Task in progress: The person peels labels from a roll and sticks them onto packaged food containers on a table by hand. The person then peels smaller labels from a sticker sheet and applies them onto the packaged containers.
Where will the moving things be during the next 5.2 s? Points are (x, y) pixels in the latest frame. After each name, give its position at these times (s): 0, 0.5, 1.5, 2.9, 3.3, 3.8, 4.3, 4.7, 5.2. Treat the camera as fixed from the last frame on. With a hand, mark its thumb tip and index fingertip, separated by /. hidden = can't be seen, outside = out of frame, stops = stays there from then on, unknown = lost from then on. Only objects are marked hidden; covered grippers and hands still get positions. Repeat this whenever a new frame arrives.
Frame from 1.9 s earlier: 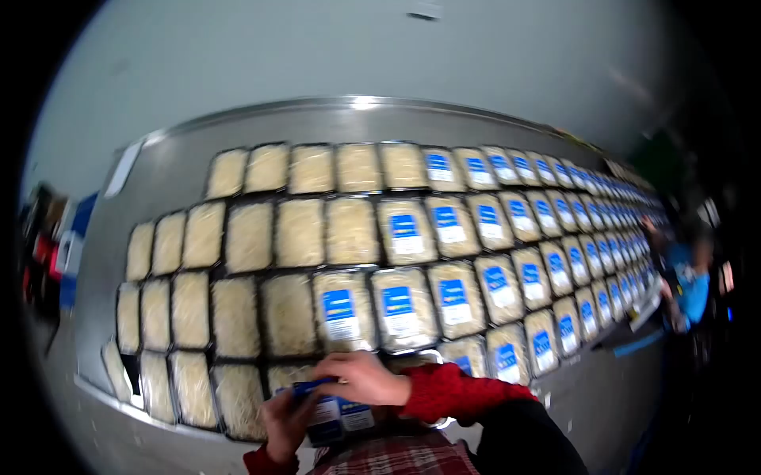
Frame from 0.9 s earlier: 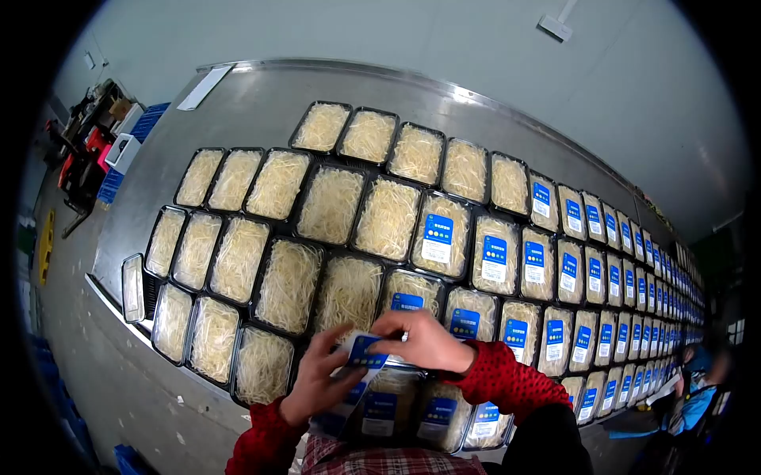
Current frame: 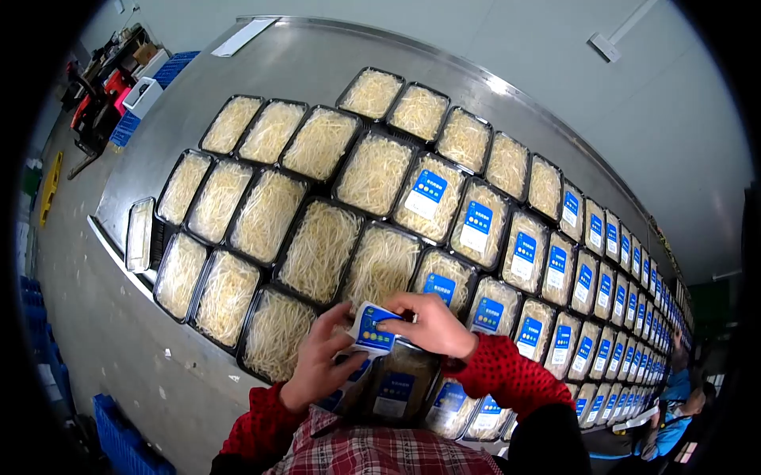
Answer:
long strip of blue and white labels: (360, 354) (319, 385) (269, 394) (240, 409) (225, 401) (202, 404) (197, 383) (200, 373) (174, 330)
blue and white label: (376, 329) (373, 278) stops
blue and white label: hidden hidden (289, 380) (309, 250) stops
blue and white label: hidden hidden hidden hidden (231, 389) (194, 368) (210, 303) stops
blue and white label: hidden hidden hidden hidden hidden hidden (211, 367) (218, 365) (200, 325)
left hand: (358, 346)/(355, 334) (322, 386)/(317, 389) (271, 397)/(268, 383) (232, 418)/(230, 421) (221, 416)/(220, 405) (211, 412)/(215, 410) (194, 397)/(195, 387) (210, 387)/(207, 376) (186, 341)/(181, 323)
right hand: (382, 328)/(385, 311) (372, 274)/(384, 251) (276, 390)/(272, 375) (241, 344)/(248, 339) (243, 370)/(247, 337) (196, 348)/(202, 343) (200, 355)/(206, 326) (201, 380)/(201, 361) (178, 328)/(180, 310)

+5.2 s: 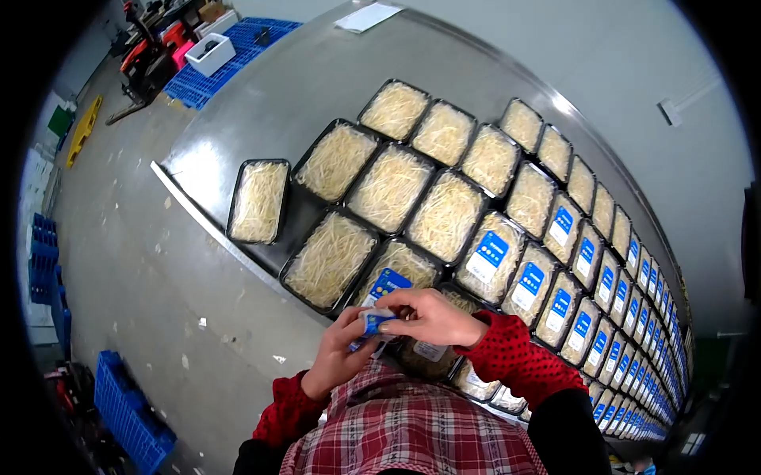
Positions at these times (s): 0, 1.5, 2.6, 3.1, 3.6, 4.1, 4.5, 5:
long strip of blue and white labels: (367, 329) (350, 314) (311, 327) (306, 343) (304, 319) (295, 311) (287, 302) (265, 306)
blue and white label: (378, 321) (443, 217) stops
blue and white label: hidden (360, 299) (382, 188) stops
blue and white label: hidden hidden (320, 319) (318, 259) stops
blue and white label: hidden hidden hidden (310, 328) (317, 313) (329, 158) stops
blue and white label: hidden hidden hidden hidden hidden (272, 285) (272, 276) (237, 291)
left hand: (379, 341)/(382, 321) (349, 321)/(346, 325) (321, 334)/(319, 320) (303, 349)/(304, 352) (303, 326)/(298, 316) (286, 322)/(288, 325) (282, 323)/(279, 320) (277, 317)/(275, 305)
right hand: (386, 328)/(381, 306) (376, 281)/(375, 276) (323, 325)/(319, 314) (322, 257)/(338, 237) (310, 319)/(310, 306) (329, 154)/(343, 137) (294, 299)/(293, 280) (264, 301)/(268, 291)

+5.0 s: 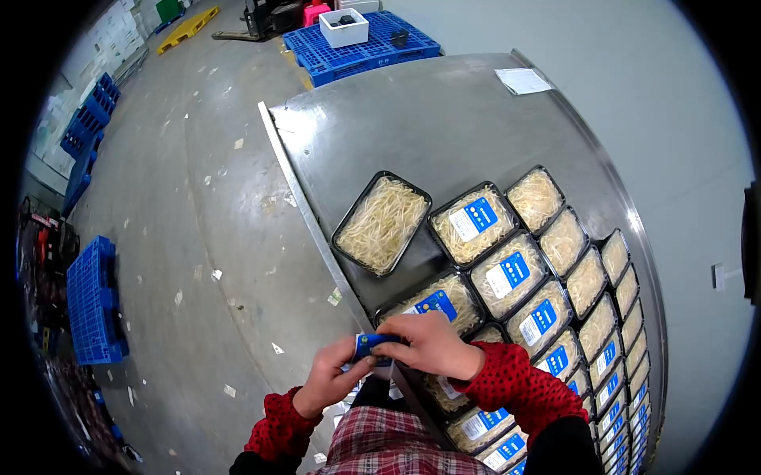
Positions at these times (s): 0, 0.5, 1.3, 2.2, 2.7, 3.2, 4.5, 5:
long strip of blue and white labels: (367, 350) (353, 352) (375, 355) (376, 331) (379, 383) (501, 401) (558, 399) (560, 382)
black tray of bean sprouts: (382, 223) (376, 224) (383, 257) stops
blue and white label: (376, 343) (379, 216) (389, 250) (398, 249) (379, 255) (391, 251) stops
blue and white label: hidden hidden hidden hidden hidden (510, 391) (597, 369) (603, 327)
left hand: (371, 362)/(373, 349) (355, 370)/(355, 359) (371, 373)/(371, 366) (366, 305)/(351, 275) (339, 351)/(352, 358) (489, 403)/(487, 389) (538, 405)/(535, 399) (558, 384)/(563, 375)
right hand: (379, 350)/(382, 338) (383, 213)/(399, 195) (401, 256)/(409, 230) (402, 225)/(400, 219) (387, 236)/(392, 227) (527, 401)/(534, 379) (603, 366)/(605, 357) (589, 352)/(592, 334)

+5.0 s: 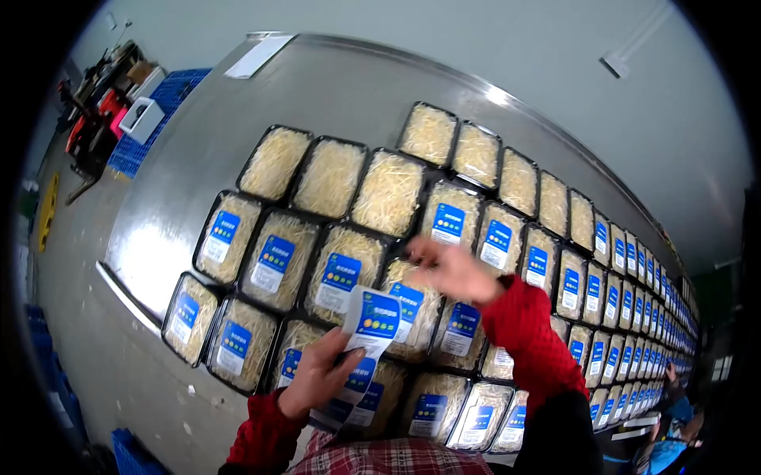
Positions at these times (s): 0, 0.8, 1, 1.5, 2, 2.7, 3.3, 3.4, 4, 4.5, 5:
long strip of blue and white labels: (363, 350) (316, 327) (309, 329) (289, 337) (264, 324) (235, 300) (325, 295) (343, 291) (355, 287) (420, 295) (417, 288)
blue and white label: (377, 321) (382, 196) stops
blue and white label: hidden (325, 301) (325, 296) (319, 177) stops
blue and white label: hidden hidden hidden (294, 307) (278, 286) (263, 163) stops
blue and white label: hidden hidden hidden hidden hidden (244, 271) (349, 239) (418, 131) stops
blue and white label: hidden hidden hidden hidden hidden hidden hidden (358, 259) (377, 245) (485, 167) (477, 156)
blue and white label: hidden hidden hidden hidden hidden hidden hidden hidden hidden (438, 269) (434, 250)
left hand: (361, 354)/(365, 340) (315, 332)/(310, 328) (313, 334)/(309, 325) (291, 333)/(288, 337) (266, 315)/(263, 304) (233, 303)/(231, 292) (331, 287)/(309, 300) (345, 284)/(326, 297) (359, 266)/(359, 254) (430, 292)/(417, 295) (424, 282)/(425, 268)
right hand: (408, 282)/(412, 252) (377, 202)/(392, 169) (328, 292)/(325, 269) (318, 165)/(328, 155) (278, 291)/(274, 272) (263, 167)/(272, 141) (364, 211)/(365, 210) (419, 116)/(427, 112) (383, 233)/(382, 222) (494, 147)/(500, 146) (451, 234)/(448, 227)

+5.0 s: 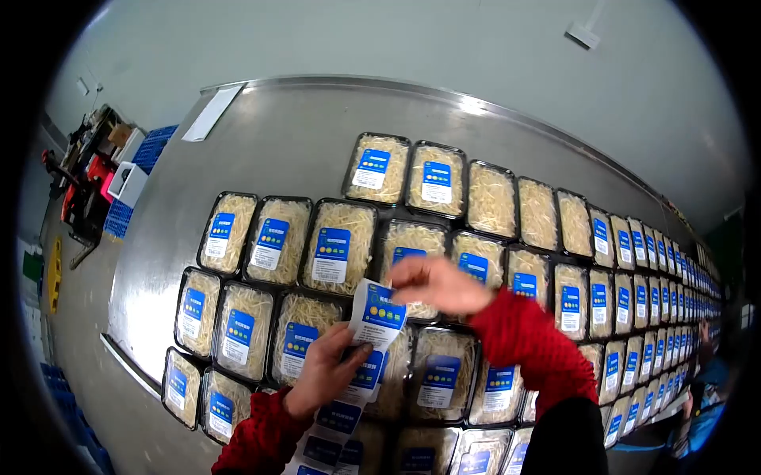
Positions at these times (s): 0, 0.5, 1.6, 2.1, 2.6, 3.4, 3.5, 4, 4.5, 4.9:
long strip of blue and white labels: (363, 362) (436, 368) (479, 373) (495, 374) (514, 370) outside outside outside outside outside
clear plastic label roll holder with wooden stick: hidden hidden hidden hidden hidden hidden hidden outside (354, 441) (363, 449)
blue and white label: (380, 315) (497, 235) (486, 200) (486, 200) (486, 200) (486, 200) hidden hidden hidden hidden
blue and white label: hidden (448, 334) (543, 209) (536, 215) (536, 215) (536, 215) hidden hidden hidden hidden
blue and white label: hidden hidden (518, 339) (543, 332) (595, 218) (616, 362) hidden hidden hidden hidden
left hand: (371, 354)/(370, 338) (438, 372)/(421, 375) (486, 365)/(478, 365) (496, 361)/(500, 346) (523, 371)/(511, 374) outside outside outside outside outside
right hand: (394, 297)/(394, 286) (510, 214)/(511, 208) (547, 206)/(553, 193) (523, 334)/(517, 323) (595, 210)/(597, 203) (504, 474)/(495, 474) outside outside (370, 442)/(375, 440) (374, 449)/(379, 445)

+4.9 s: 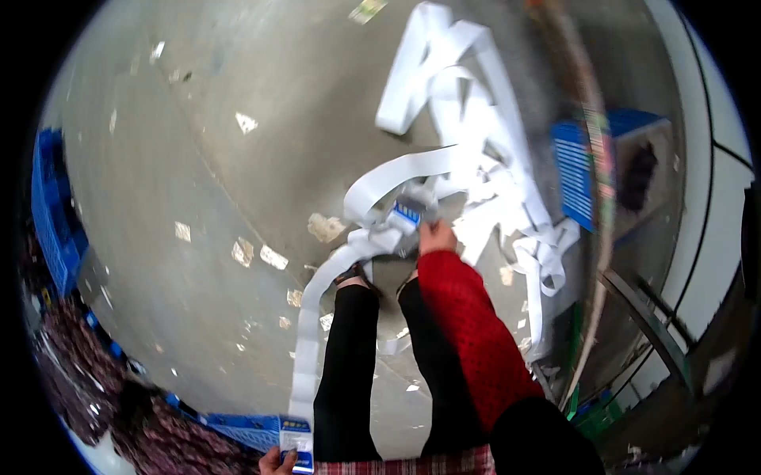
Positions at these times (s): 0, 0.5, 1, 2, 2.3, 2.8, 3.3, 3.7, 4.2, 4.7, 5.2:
long strip of blue and white labels: (304, 380) outside outside outside outside outside outside outside outside (560, 472) (585, 456)
clear plastic label roll holder with wooden stick: (413, 208) (537, 468) outside outside outside outside outside outside outside (563, 470) (588, 454)
right hand: (424, 224)/(432, 226) (516, 465)/(509, 463) outside outside unknown

